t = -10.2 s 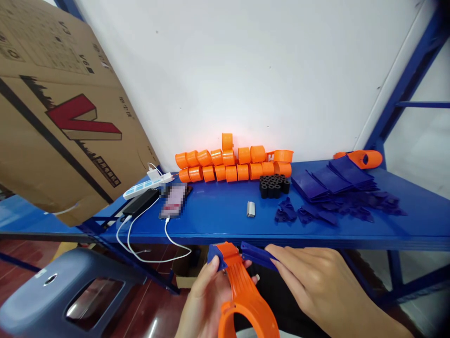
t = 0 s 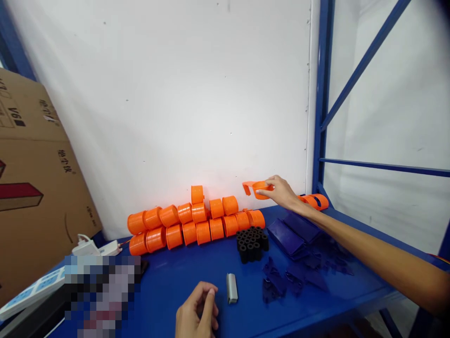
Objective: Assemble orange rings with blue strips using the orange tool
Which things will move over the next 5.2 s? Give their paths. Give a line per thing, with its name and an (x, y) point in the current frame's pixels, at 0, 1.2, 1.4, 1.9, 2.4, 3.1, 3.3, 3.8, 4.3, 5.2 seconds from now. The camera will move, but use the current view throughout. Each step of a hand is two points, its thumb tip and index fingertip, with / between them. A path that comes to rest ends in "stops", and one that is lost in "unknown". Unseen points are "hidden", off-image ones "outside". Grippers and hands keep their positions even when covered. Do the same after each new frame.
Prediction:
orange tape dispenser body: (260, 190) outside outside outside outside (198, 336) (194, 333) outside outside (203, 332)
metal cutter blade: hidden (232, 289) (234, 283) (215, 257) (213, 262) (195, 265) (192, 264) (197, 265) (198, 267) hidden
black roller: hidden hidden hidden hidden hidden hidden hidden (259, 243) (201, 273) (193, 271)
left hand: (216, 284)/(216, 289) (187, 278)/(196, 287) (188, 277)/(197, 285) (186, 277)/(200, 305) (188, 278)/(198, 318) (193, 277)/(202, 309) (187, 273)/(195, 314) (190, 274)/(199, 318) (192, 276)/(202, 317) (201, 276)/(209, 276)
right hand: (258, 192)/(267, 194) (236, 300)/(232, 294) (236, 292)/(239, 280) (221, 249)/(221, 260) (220, 259)/(218, 268) (204, 286)/(203, 256) (249, 252)/(246, 254) (262, 251)/(261, 248) (210, 278)/(211, 280) (271, 271)/(265, 268)

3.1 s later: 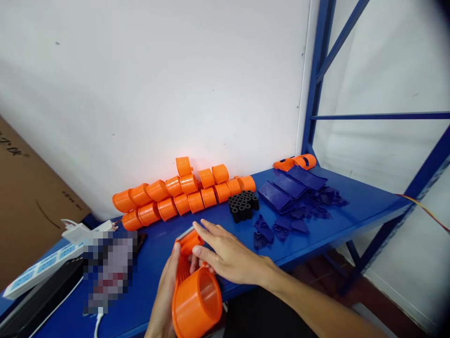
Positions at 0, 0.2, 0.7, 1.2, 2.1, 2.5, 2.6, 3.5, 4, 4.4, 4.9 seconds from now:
orange tape dispenser body: (195, 287) (191, 286) (194, 290) (196, 299) (200, 283) (199, 288) (200, 288) (199, 303) (202, 311) stops
black roller: hidden hidden (248, 205) (191, 239) (184, 238) (188, 240) (188, 239) (193, 245) (196, 250) (194, 250) (189, 249)
small blue side cap: hidden hidden hidden hidden (263, 227) (268, 226) (269, 226) (216, 236) (212, 253) (204, 247) (197, 245)
left hand: (184, 244)/(196, 267) (178, 241)/(191, 271) (182, 241)/(195, 274) (183, 243)/(197, 273) (192, 242)/(202, 239) (197, 242)/(204, 246) (198, 243)/(204, 246) (199, 247)/(206, 249) (204, 252)/(207, 248) (200, 252)/(207, 245) (198, 251)/(205, 247)
right hand: (195, 250)/(193, 224) (239, 214)/(236, 216) (251, 212)/(250, 209) (201, 242)/(202, 243) (259, 226)/(254, 225) (266, 234)/(268, 231) (265, 232)/(268, 230) (218, 248)/(210, 230) (216, 259)/(199, 249) (212, 256)/(205, 248) (213, 252)/(199, 249)

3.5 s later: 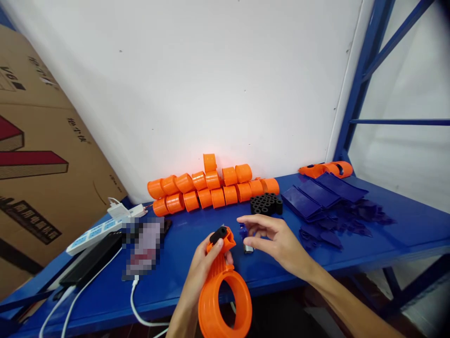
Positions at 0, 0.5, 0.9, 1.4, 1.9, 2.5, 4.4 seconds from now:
orange tape dispenser body: (224, 289) (226, 297) (227, 295) (226, 295) (230, 292) (226, 269) (215, 251)
black roller: (219, 235) (222, 240) (219, 239) (215, 238) (213, 238) (202, 232) hidden
small blue side cap: (243, 230) (238, 245) (231, 238) (224, 235) (222, 235) (214, 227) (196, 232)
left hand: (225, 238)/(230, 241) (230, 243)/(231, 240) (227, 243)/(231, 238) (225, 241)/(229, 239) (223, 240)/(225, 239) (217, 233)/(213, 238) (210, 236)/(213, 225)
right hand: (245, 242)/(237, 223) (241, 252)/(226, 239) (238, 248)/(232, 239) (239, 245)/(227, 238) (246, 250)/(222, 235) (235, 301)/(239, 292) (267, 240)/(266, 242)

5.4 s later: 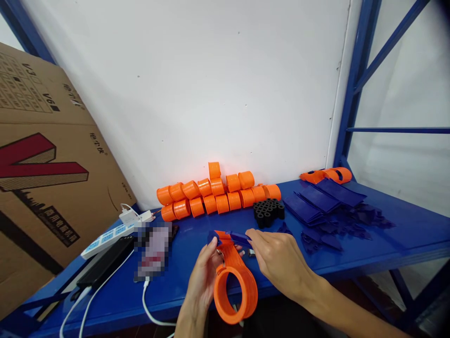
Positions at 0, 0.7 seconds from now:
right hand: (256, 239)/(251, 246) (259, 249)/(250, 251)

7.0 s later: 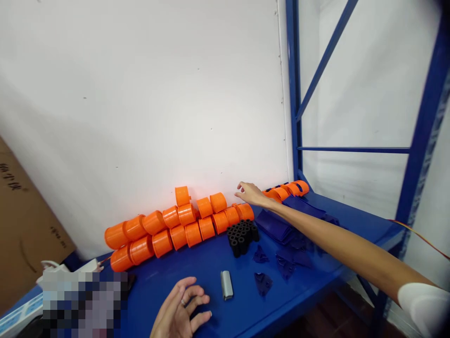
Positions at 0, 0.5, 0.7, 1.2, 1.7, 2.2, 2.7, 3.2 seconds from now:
orange tape dispenser body: (182, 195) (182, 196) (177, 192) (185, 333) outside outside outside outside
metal cutter blade: hidden hidden hidden hidden (228, 287) (226, 281) (212, 260) (211, 260)
left hand: (191, 283)/(196, 280) (188, 284)/(194, 282) (187, 284)/(194, 283) (171, 283)/(191, 283) (182, 284)/(195, 296) (183, 284)/(195, 296) (181, 284)/(198, 298) (182, 284)/(196, 292)
right hand: (235, 193)/(237, 189) (181, 186)/(182, 187) (178, 179)/(179, 181) outside (238, 291)/(233, 282) (230, 292)/(229, 283) (217, 253)/(217, 264) (217, 256)/(218, 264)

